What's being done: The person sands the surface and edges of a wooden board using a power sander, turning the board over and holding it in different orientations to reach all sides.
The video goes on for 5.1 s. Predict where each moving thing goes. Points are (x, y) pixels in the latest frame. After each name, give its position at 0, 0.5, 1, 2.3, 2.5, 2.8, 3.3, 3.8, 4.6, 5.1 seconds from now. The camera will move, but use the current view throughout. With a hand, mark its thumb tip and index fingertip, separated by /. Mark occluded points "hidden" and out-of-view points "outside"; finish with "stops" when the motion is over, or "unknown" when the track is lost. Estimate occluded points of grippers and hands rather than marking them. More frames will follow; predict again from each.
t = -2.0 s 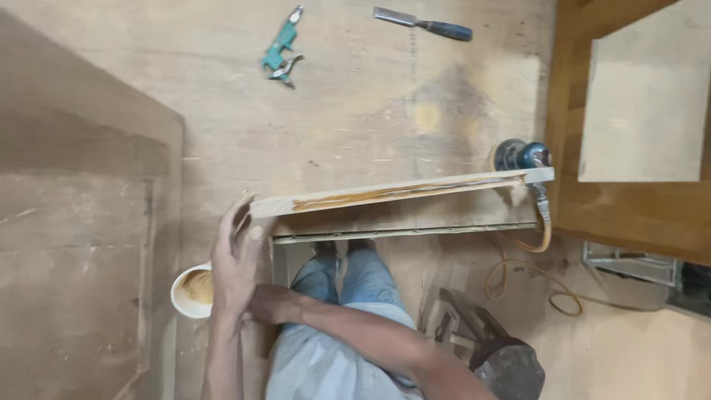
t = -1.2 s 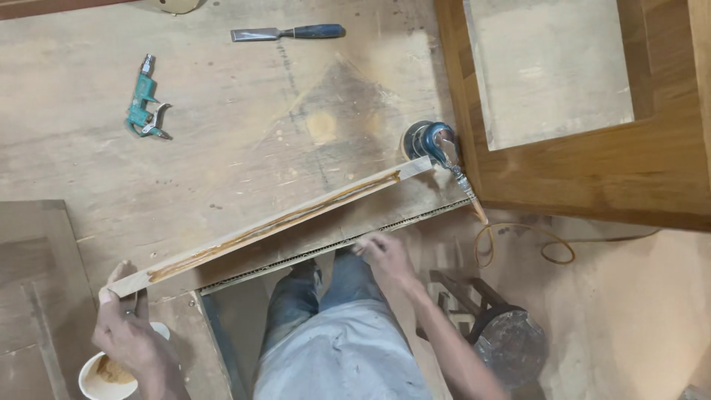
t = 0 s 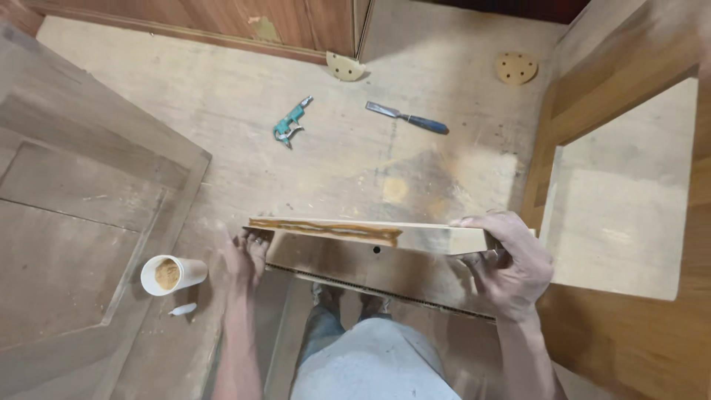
wooden board: (361, 238) (325, 238) (332, 208) (283, 224) (276, 228) (271, 225) (240, 228) (275, 216) (240, 227) (225, 240)
blue power sander: (480, 246) (480, 246) (480, 246) (481, 230) (408, 196) (406, 181) (277, 186) (370, 163) (288, 190) (252, 193)
left hand: (221, 230)/(251, 222) (289, 272)/(263, 229) (254, 236)/(242, 217) (229, 224)/(232, 198) (223, 229)/(234, 201) (226, 226)/(237, 198) (236, 220)/(234, 195) (238, 216)/(240, 191) (227, 217)/(233, 190) (229, 210)/(233, 199)
right hand: (441, 252)/(459, 225) (291, 247)/(287, 233) (488, 199)/(509, 183) (431, 260)/(463, 155) (361, 221)/(382, 140) (363, 202)/(392, 126) (219, 214)/(247, 129) (320, 184)/(354, 120) (242, 230)/(260, 139) (212, 236)/(220, 152)

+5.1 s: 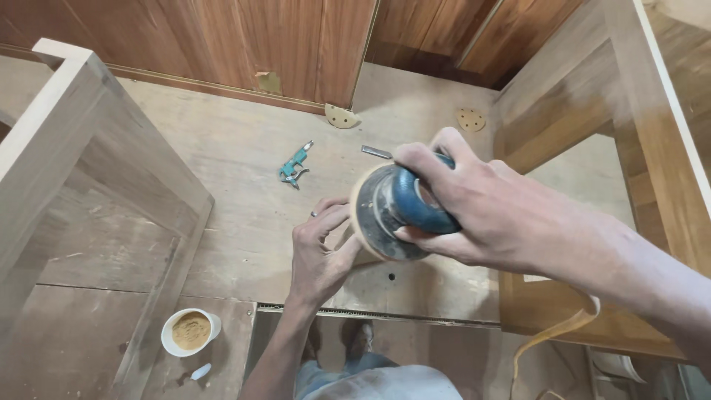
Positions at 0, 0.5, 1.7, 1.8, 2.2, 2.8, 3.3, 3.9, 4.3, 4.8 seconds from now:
wooden board: (364, 254) (397, 230) (375, 242) (380, 260) (399, 230) (515, 195) (429, 221) (450, 211) (457, 203) (386, 219)
blue power sander: (402, 208) (463, 193) (501, 188) (471, 195) (512, 183) (463, 191) (639, 183) (492, 260) (483, 267) (499, 270)
left hand: (366, 227)/(370, 217) (362, 232)/(370, 205) (355, 227)/(367, 204) (357, 226)/(367, 211) (360, 224)/(367, 202) (362, 228)/(334, 247) (371, 222)/(367, 204) (397, 223)/(413, 202) (447, 231)/(442, 174) (473, 215)/(539, 176)
right hand: (400, 241)/(399, 173) (470, 213)/(476, 154) (419, 224)/(423, 162) (393, 240)/(384, 169) (481, 207)/(486, 147) (380, 239)/(369, 169) (593, 197)/(615, 160) (474, 267)/(486, 250) (467, 278)/(483, 259) (447, 251)/(443, 226)

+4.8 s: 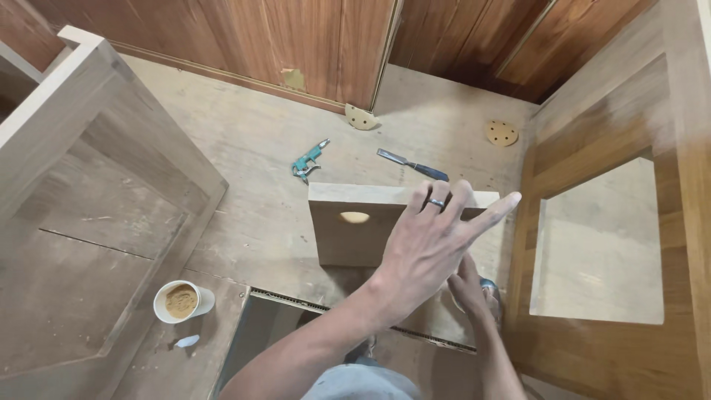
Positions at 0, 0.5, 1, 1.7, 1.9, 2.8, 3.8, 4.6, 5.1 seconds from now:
wooden board: (372, 222) (319, 234) (286, 271) (277, 258) (344, 233) (439, 236) (459, 230) (421, 236) (209, 230)
blue power sander: (489, 296) (489, 296) (489, 296) (489, 296) (489, 296) hidden (476, 290) stops
left hand: (450, 229)/(516, 194) (395, 255)/(392, 224) (254, 286)/(249, 263) (103, 292)/(117, 285) (199, 285)/(203, 280) (377, 243)/(382, 226) (394, 243)/(374, 223) (376, 262)/(373, 255) (179, 285)/(184, 280)
right hand: (441, 266)/(442, 239) (392, 270)/(392, 263) (373, 278)/(390, 239) (413, 214)/(414, 202) (464, 181)/(476, 157) (438, 253)/(449, 212) (471, 298)/(495, 278) stops

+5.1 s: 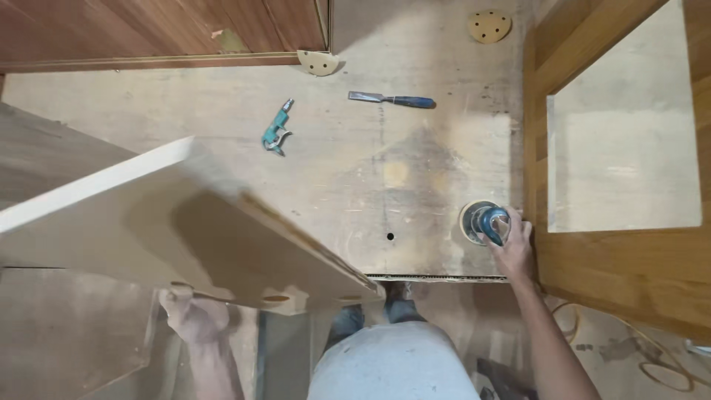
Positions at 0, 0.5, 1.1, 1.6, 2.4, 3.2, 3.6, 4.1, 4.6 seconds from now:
wooden board: (183, 239) (172, 292) (196, 283) (196, 259) (318, 261) (272, 306) (271, 325) (272, 337) (266, 340)
blue power sander: (485, 223) (486, 224) (486, 225) (485, 223) (486, 224) (487, 226) (486, 226) (484, 226) (452, 253)
left hand: (173, 299)/(175, 294) (156, 307)/(159, 274) (169, 301)/(170, 264) (179, 295)/(175, 295) (308, 282)/(294, 270) (272, 318)/(255, 315) (281, 329)/(262, 328) (301, 326)/(278, 325) (241, 381)/(227, 372)
right hand: (479, 235)/(504, 208) (476, 236)/(502, 209) (477, 238)/(502, 209) (476, 235)/(502, 208) (478, 238)/(503, 208) (474, 237)/(499, 209) (473, 237)/(500, 209) (471, 238)/(494, 206) (431, 274)/(452, 242)

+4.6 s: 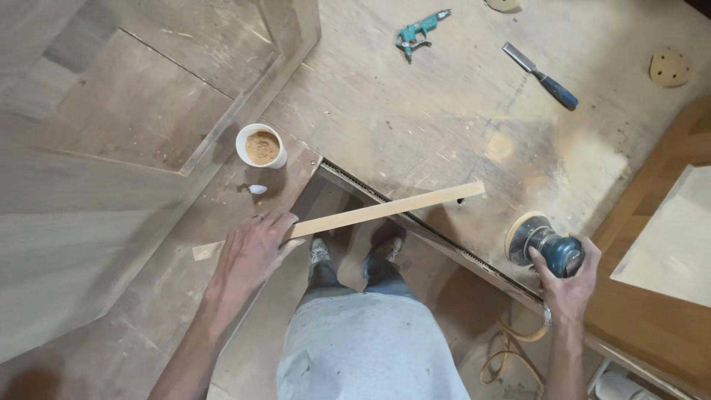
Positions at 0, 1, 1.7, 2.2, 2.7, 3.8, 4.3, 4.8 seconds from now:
wooden board: (339, 220) (303, 232) (321, 230) (329, 225) (273, 241) (317, 230) (328, 226) (348, 223)
blue power sander: (545, 246) (390, 217) (244, 244) (176, 258) (287, 237) (333, 224) (427, 214) (192, 263)
left hand: (297, 242)/(290, 226) (239, 267)/(232, 241) (239, 264)/(233, 241) (236, 268)/(230, 260) (237, 263)/(232, 243) (234, 262)/(239, 241) (244, 262)/(242, 238) (222, 299)/(220, 278)
right hand: (533, 252)/(574, 236) (381, 232)/(404, 191) (235, 268)/(248, 218) (167, 291)/(166, 244) (278, 259)/(298, 214) (314, 236)/(338, 202) (417, 210)/(449, 187) (148, 302)/(167, 247)

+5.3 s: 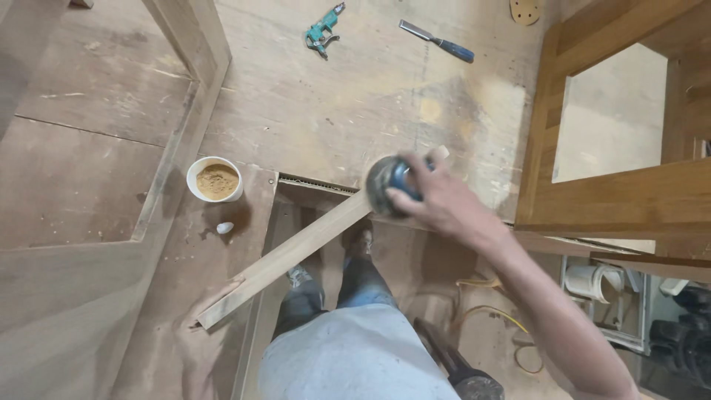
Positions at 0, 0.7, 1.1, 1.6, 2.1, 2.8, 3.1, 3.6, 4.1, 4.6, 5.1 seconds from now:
wooden board: (322, 234) (322, 232) (341, 213) (330, 223) (318, 227) (327, 223) (317, 233) (306, 233) (326, 220) (321, 229) (334, 219)
blue power sander: (397, 186) (452, 152) (291, 243) (273, 258) (434, 157) (212, 303) (352, 206) (379, 187) (185, 319) (416, 168) (490, 149)
left hand: (245, 308)/(234, 286) (249, 307)/(236, 284) (254, 293)/(240, 276) (240, 301)/(234, 281) (247, 295)/(234, 273) (240, 305)/(228, 283) (241, 299)/(234, 278) (243, 297)/(230, 277) (242, 311)/(233, 295) (247, 302)/(235, 278) (225, 298)/(233, 273)
right hand: (388, 194)/(394, 162) (450, 143)/(460, 124) (278, 282)/(273, 228) (249, 297)/(244, 252) (425, 154)/(444, 128) (181, 354)/(180, 290) (337, 224)/(342, 183) (370, 189)/(386, 154) (155, 383)/(145, 311) (408, 172)/(418, 142) (489, 154)/(505, 125)

